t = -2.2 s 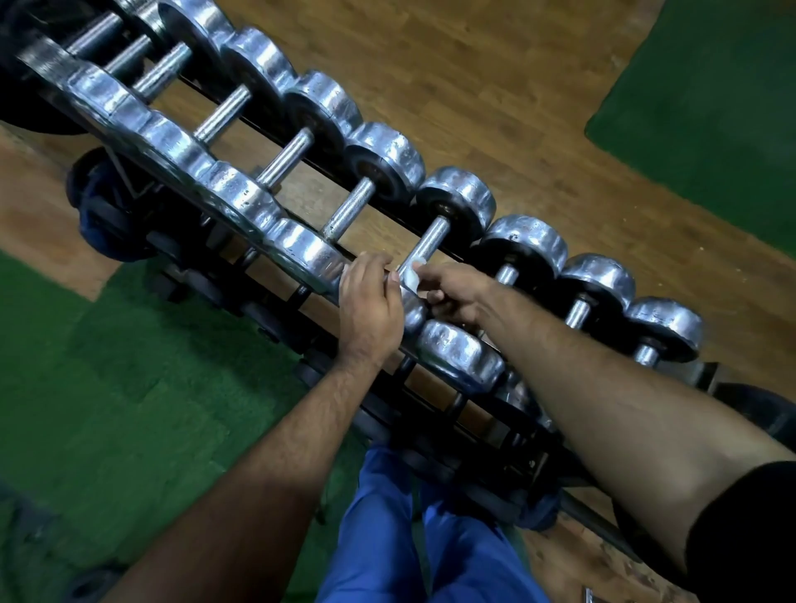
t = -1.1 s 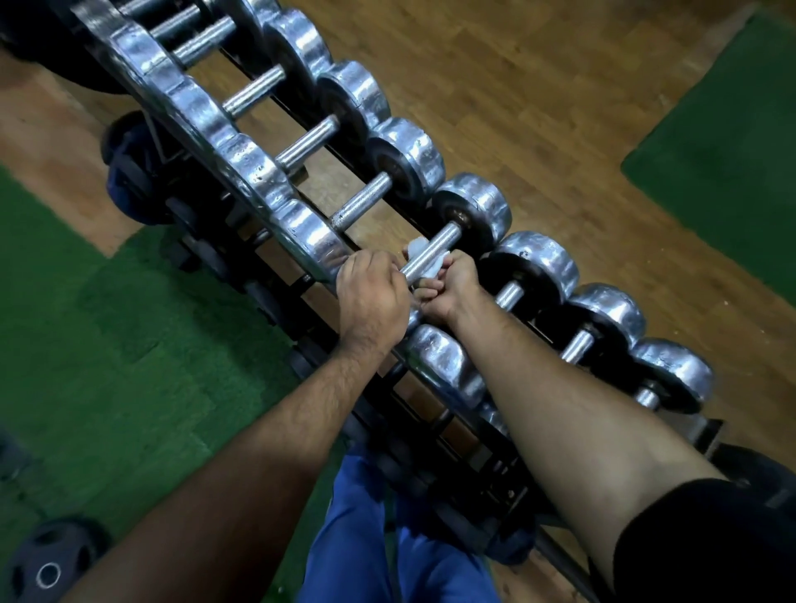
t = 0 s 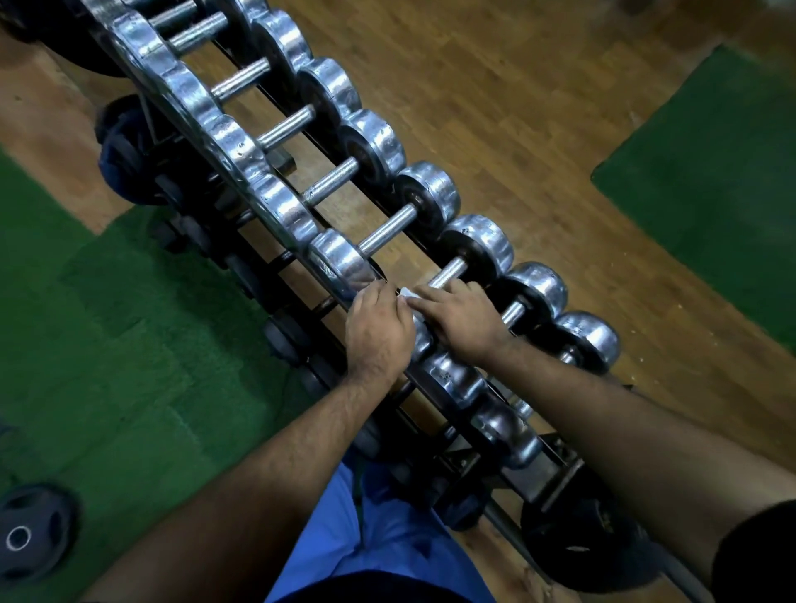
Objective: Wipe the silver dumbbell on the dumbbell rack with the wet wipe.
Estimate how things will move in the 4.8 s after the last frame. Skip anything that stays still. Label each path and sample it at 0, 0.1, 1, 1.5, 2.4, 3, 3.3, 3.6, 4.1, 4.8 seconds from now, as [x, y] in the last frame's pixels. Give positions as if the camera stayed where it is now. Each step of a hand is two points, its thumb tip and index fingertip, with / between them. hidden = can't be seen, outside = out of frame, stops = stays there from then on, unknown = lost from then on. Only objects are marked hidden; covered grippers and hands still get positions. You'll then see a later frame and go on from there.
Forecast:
white wet wipe: [408, 295] [405, 295] [437, 272] [445, 261] [461, 275] [446, 279] [453, 272] [446, 279] [426, 303] [451, 274]
left hand: [399, 298]/[395, 298] [399, 300]/[393, 296] [402, 300]/[400, 292] [415, 293]/[408, 296] [413, 293]/[407, 308] [412, 294]/[407, 306] [414, 295]/[409, 308] [413, 297]/[408, 309] [412, 294]/[412, 299] [411, 293]/[407, 303]
right hand: [431, 319]/[409, 299] [428, 318]/[407, 299] [445, 288]/[429, 274] [450, 275]/[436, 262] [469, 278]/[456, 274] [452, 283]/[442, 280] [461, 282]/[455, 275] [451, 288]/[445, 283] [428, 305]/[429, 303] [458, 283]/[470, 282]

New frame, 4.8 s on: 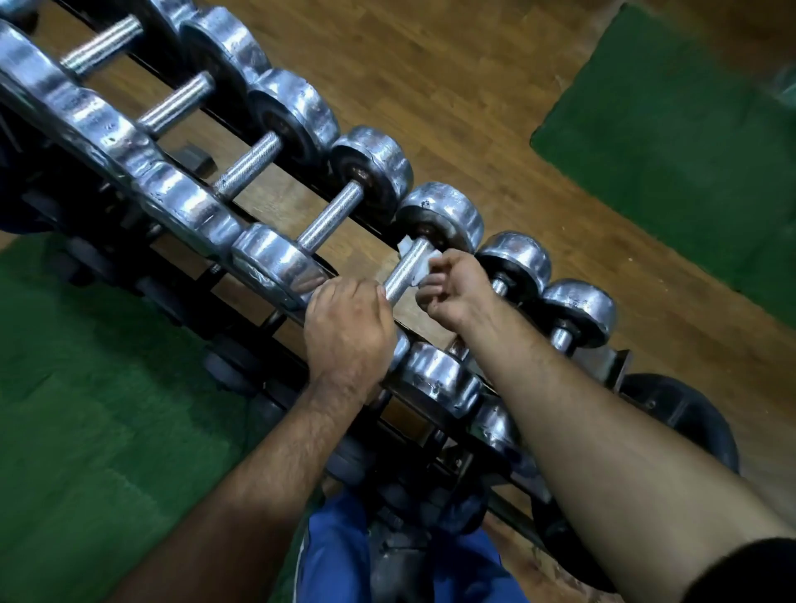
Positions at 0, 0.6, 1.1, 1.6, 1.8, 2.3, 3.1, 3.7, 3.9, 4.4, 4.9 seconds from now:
white wet wipe: [418, 260] [395, 286] [400, 299] [465, 325] [461, 344] [461, 342] [468, 332] [493, 297] [484, 302] [491, 294] [475, 303]
left hand: [375, 290]/[372, 303] [374, 291]/[369, 308] [375, 288]/[367, 305] [455, 356]/[447, 344] [464, 362]/[437, 339] [467, 365]/[439, 339] [467, 351]/[456, 331] [457, 350]/[460, 350] [457, 349]/[460, 353] [460, 349]/[463, 351] [461, 344]/[466, 351]
right hand: [428, 269]/[441, 266] [412, 291]/[408, 286] [403, 298]/[416, 295] [480, 329]/[452, 317] [486, 369]/[442, 346] [482, 342]/[447, 324] [491, 344]/[455, 328] [516, 302]/[486, 286] [505, 314]/[475, 300] [521, 314]/[491, 277] [501, 325]/[464, 306]

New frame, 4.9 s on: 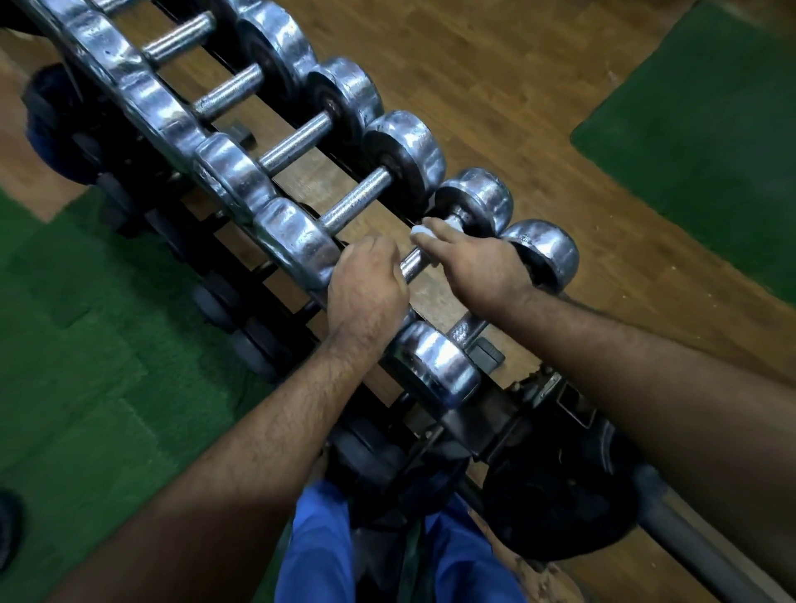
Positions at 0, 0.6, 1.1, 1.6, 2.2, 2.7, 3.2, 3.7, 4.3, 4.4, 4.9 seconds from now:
white wet wipe: [422, 233] [426, 247] [463, 245] [454, 234] [443, 237] [419, 273] [412, 269] [443, 236] [416, 261] stops
left hand: [388, 258]/[394, 268] [385, 262]/[393, 257] [389, 254]/[392, 266] [389, 259]/[392, 267] [389, 260]/[393, 266] [386, 260]/[392, 267] [379, 284]/[368, 259] [379, 269]/[386, 270] [385, 270]/[390, 272] [384, 274]/[388, 275] [385, 271]/[389, 279]
right hand: [448, 259]/[411, 235] [432, 267]/[418, 237] [474, 239]/[459, 244] [462, 226]/[450, 236] [454, 227]/[442, 238] [425, 270]/[429, 268] [414, 257]/[418, 266] [451, 225]/[450, 231] [435, 254]/[423, 262] [433, 255]/[418, 263] [414, 260]/[426, 262]

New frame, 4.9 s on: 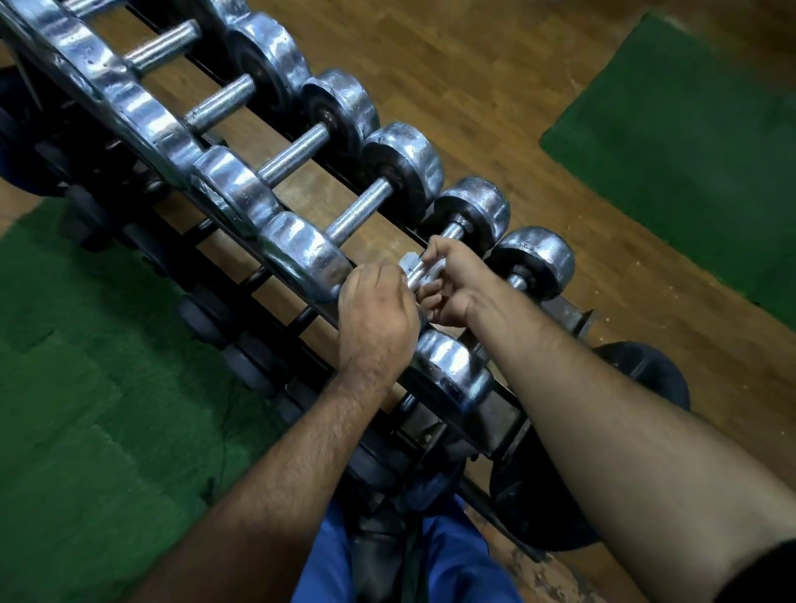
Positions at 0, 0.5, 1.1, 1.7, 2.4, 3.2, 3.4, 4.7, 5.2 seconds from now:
white wet wipe: [420, 269] [445, 282] [460, 336] hidden hidden [476, 327] [498, 306] [512, 295] [494, 312]
left hand: [396, 282]/[400, 289] [405, 285]/[403, 280] [464, 349]/[444, 334] [464, 345]/[445, 330] [477, 347]/[466, 332] [477, 349]/[467, 335] [476, 348]/[468, 338] [464, 337]/[466, 322] [463, 338]/[465, 325]
right hand: [422, 269]/[434, 271] [450, 284]/[450, 288] [490, 376]/[451, 329] [456, 337]/[449, 333] [496, 313]/[482, 309] [493, 334]/[475, 317] [497, 331]/[482, 307] [531, 280]/[503, 298] [516, 300]/[475, 306]

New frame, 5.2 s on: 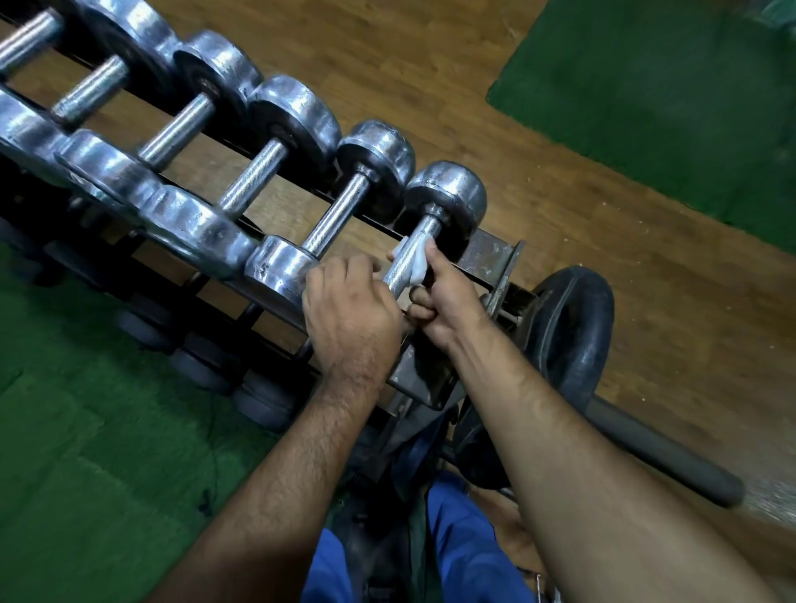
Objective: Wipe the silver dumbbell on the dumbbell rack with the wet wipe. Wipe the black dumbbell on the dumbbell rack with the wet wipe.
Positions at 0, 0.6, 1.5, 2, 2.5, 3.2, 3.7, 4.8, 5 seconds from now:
white wet wipe: [413, 259] [400, 278] [417, 250] [397, 280] [409, 285] [370, 410] [361, 382] [362, 379] [367, 367]
left hand: [368, 285]/[375, 274] [370, 283]/[376, 274] [372, 283]/[376, 280] [371, 285]/[376, 280] [373, 283]/[378, 275] [314, 404]/[312, 388] [329, 423]/[322, 416] [343, 406]/[334, 394] [343, 406]/[332, 394]
right hand: [431, 241]/[394, 256] [408, 257]/[398, 271] [426, 257]/[387, 256] [413, 283]/[415, 283] [411, 287]/[424, 290] [375, 421]/[377, 421] [370, 394]/[363, 377] [354, 399]/[349, 382] [373, 379]/[363, 361]

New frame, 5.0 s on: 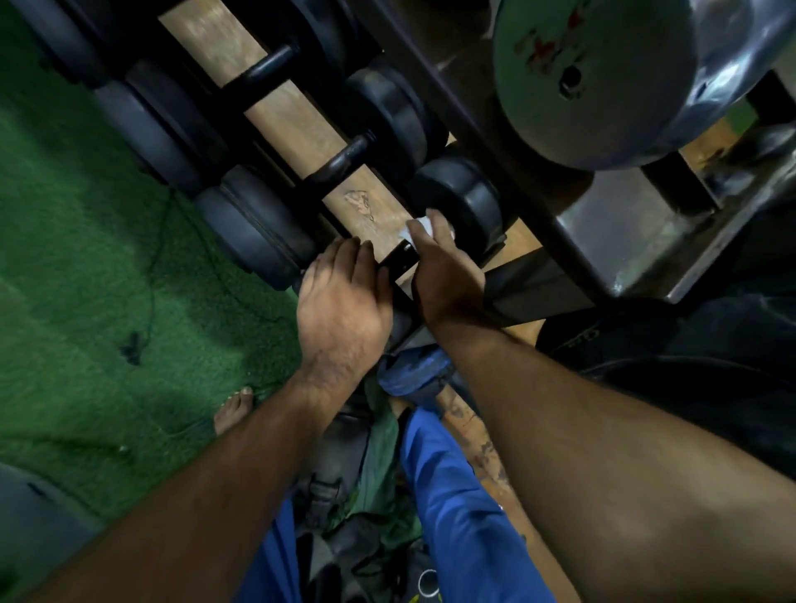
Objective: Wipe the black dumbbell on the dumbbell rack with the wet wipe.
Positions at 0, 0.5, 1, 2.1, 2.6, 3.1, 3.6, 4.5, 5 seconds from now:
white wet wipe: [418, 230] [418, 241] [421, 233] [406, 246] [392, 247] [433, 262] [421, 256] [404, 278] hidden
right hand: [421, 249]/[414, 219] [410, 274]/[378, 241] [435, 250]/[410, 219] [414, 248]/[404, 240] [391, 259]/[393, 236] [422, 263]/[427, 260] [421, 245]/[407, 263] [400, 284]/[385, 290] unknown

